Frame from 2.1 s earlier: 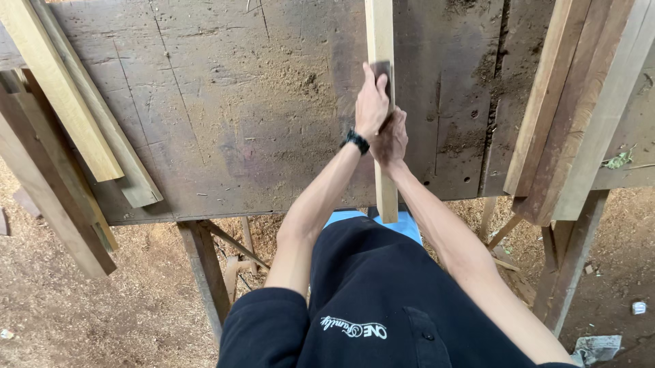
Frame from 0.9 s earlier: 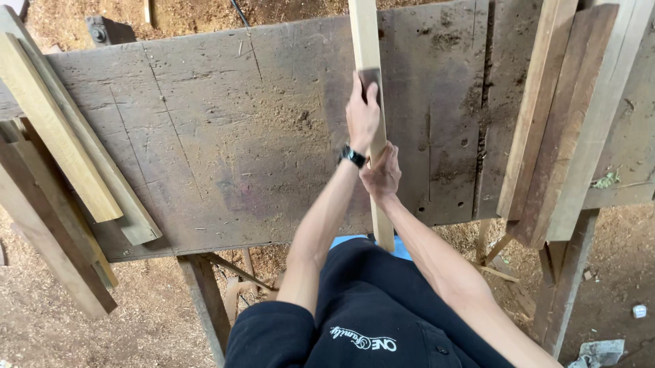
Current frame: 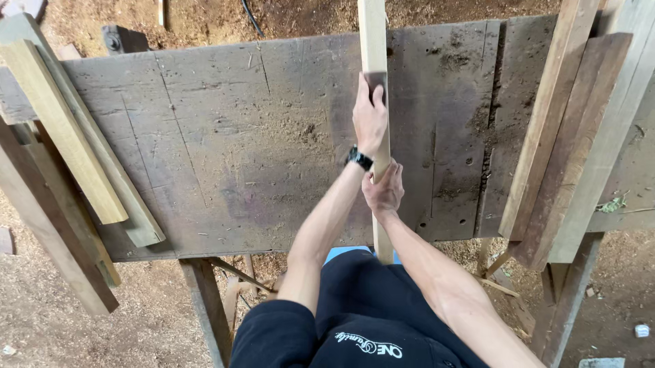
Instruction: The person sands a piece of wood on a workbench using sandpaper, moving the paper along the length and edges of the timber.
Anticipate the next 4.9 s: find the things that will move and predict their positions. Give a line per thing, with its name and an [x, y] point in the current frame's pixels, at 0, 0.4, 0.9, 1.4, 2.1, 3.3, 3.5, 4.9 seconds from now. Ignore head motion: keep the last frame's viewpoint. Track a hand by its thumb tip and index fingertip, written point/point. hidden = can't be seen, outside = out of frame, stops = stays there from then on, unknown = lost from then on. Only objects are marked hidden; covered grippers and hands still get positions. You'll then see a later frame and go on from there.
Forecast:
long pale square timber: [379, 133] [379, 136] [377, 139] [377, 143] [382, 134] [382, 138] [382, 138] [373, 117]
dark brown sandpaper piece: [376, 88] [377, 28] [374, 63] [373, 95] [380, 81] [380, 119] [384, 114] [371, 71]
left hand: [377, 88]/[357, 73] [378, 29]/[364, 10] [374, 67]/[355, 50] [378, 95]/[360, 76] [384, 83]/[364, 64] [367, 119]/[348, 103] [369, 110]/[360, 101] [356, 102]/[361, 98]
right hand: [371, 173]/[389, 158] [372, 168]/[392, 155] [370, 171]/[389, 160] [368, 178]/[388, 166] [372, 178]/[391, 165] [394, 131]/[404, 108] [384, 135]/[396, 109] [366, 77]/[387, 47]

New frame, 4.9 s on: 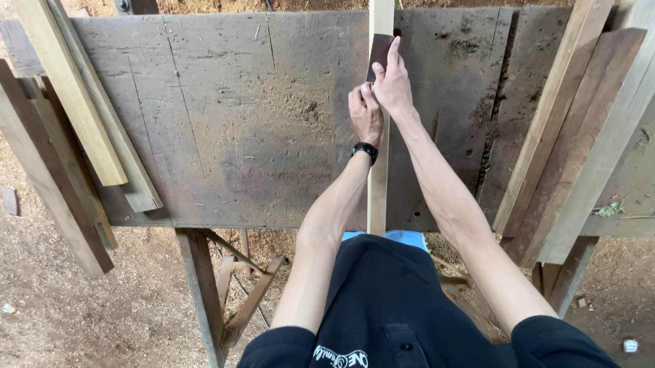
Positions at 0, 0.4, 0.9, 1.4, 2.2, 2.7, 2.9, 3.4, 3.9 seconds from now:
dark brown sandpaper piece: [382, 57] outside [381, 12] [381, 41] [381, 38] [381, 54] [382, 13] [378, 42] [380, 49]
right hand: [376, 63]/[400, 33] outside [376, 15]/outside [375, 41]/[395, 22] [378, 39]/[384, 20] [379, 55]/[393, 32] [379, 18]/outside [374, 49]/[395, 22] [373, 59]/[392, 32]

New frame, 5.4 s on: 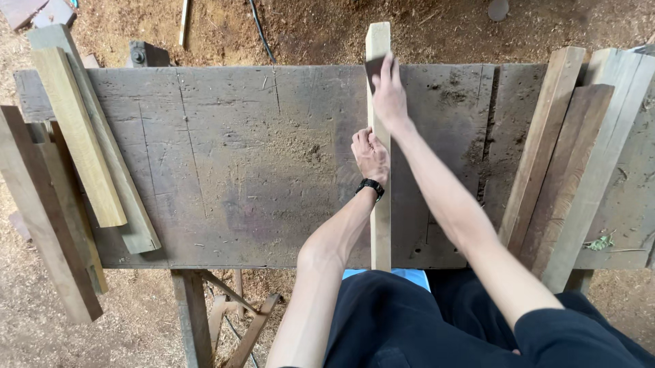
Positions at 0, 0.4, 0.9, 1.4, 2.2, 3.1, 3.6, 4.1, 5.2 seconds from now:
dark brown sandpaper piece: [379, 75] [379, 84] [379, 32] [378, 26] [377, 62] [377, 44] [375, 70] [377, 91] [376, 48]
right hand: [377, 77]/[392, 53] [378, 91]/[391, 67] [377, 40]/[391, 12] [375, 32]/[387, 3] [377, 66]/[387, 40] [369, 51]/[382, 29] [365, 82]/[380, 58] [368, 102]/[379, 76] [367, 60]/[380, 34]

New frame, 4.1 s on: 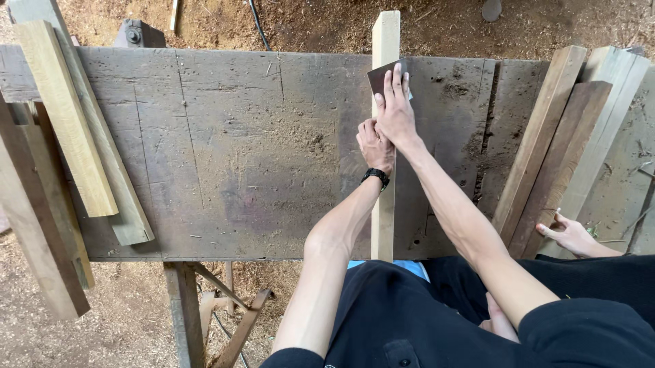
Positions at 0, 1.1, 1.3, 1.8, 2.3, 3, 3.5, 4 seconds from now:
dark brown sandpaper piece: [388, 81] [388, 37] [385, 77] [383, 22] [385, 27] [377, 12] [377, 9] [371, 8]
right hand: [378, 92]/[391, 66] [379, 49]/[392, 23] [374, 91]/[387, 63] [377, 41]/[389, 9] [378, 49]/[390, 22] [381, 15]/[382, 26] [378, 19]/[379, 18] [372, 13]/[370, 15]

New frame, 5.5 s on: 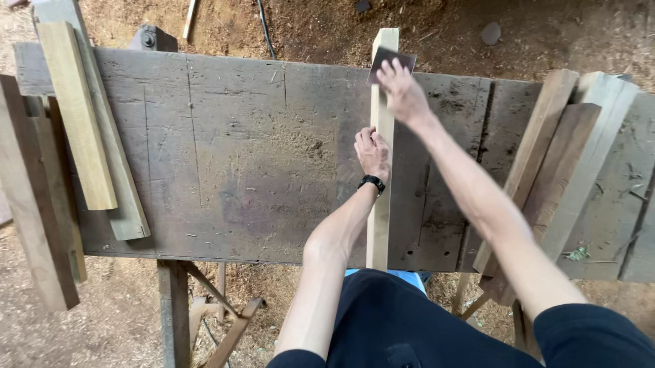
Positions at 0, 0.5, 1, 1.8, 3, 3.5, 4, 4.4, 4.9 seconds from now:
dark brown sandpaper piece: [391, 67] [392, 155] [387, 111] [397, 96] [384, 158] [384, 166] [387, 112] [376, 118] [386, 139]
left hand: [374, 136]/[373, 131] [345, 205]/[350, 198] [384, 215]/[372, 189] [385, 215]/[376, 189] [377, 213]/[363, 188] [375, 213]/[363, 188] [374, 213]/[362, 187] [364, 209]/[349, 184] [390, 211]/[375, 188]
right hand: [385, 84]/[378, 72] [380, 176]/[381, 155] [376, 131]/[378, 112] [381, 113]/[386, 95] [372, 173]/[376, 156] [378, 177]/[383, 160] [381, 127]/[387, 110] [372, 132]/[380, 113] [384, 148]/[387, 131]

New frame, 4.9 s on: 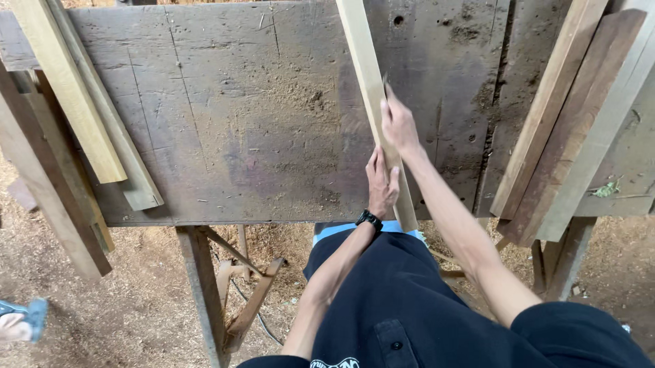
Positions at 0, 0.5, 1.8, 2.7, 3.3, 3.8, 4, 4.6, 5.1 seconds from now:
dark brown sandpaper piece: [387, 90] [391, 125] [376, 16] [375, 41] [373, 49] [377, 105] [374, 26] [367, 23] [372, 1]
left hand: [395, 169]/[378, 146] [375, 171]/[376, 144] [381, 154]/[368, 133] [383, 158]/[367, 136] [384, 157]/[367, 136] [386, 155]/[366, 135] [385, 158]/[369, 136] stops
right hand: [385, 100]/[387, 81] [390, 136]/[394, 121] [372, 24]/[382, 1] [369, 57]/[379, 34] [371, 50]/[384, 29] [374, 110]/[391, 89] [374, 33]/[393, 12] [368, 25]/[382, 9] [373, 6]/outside

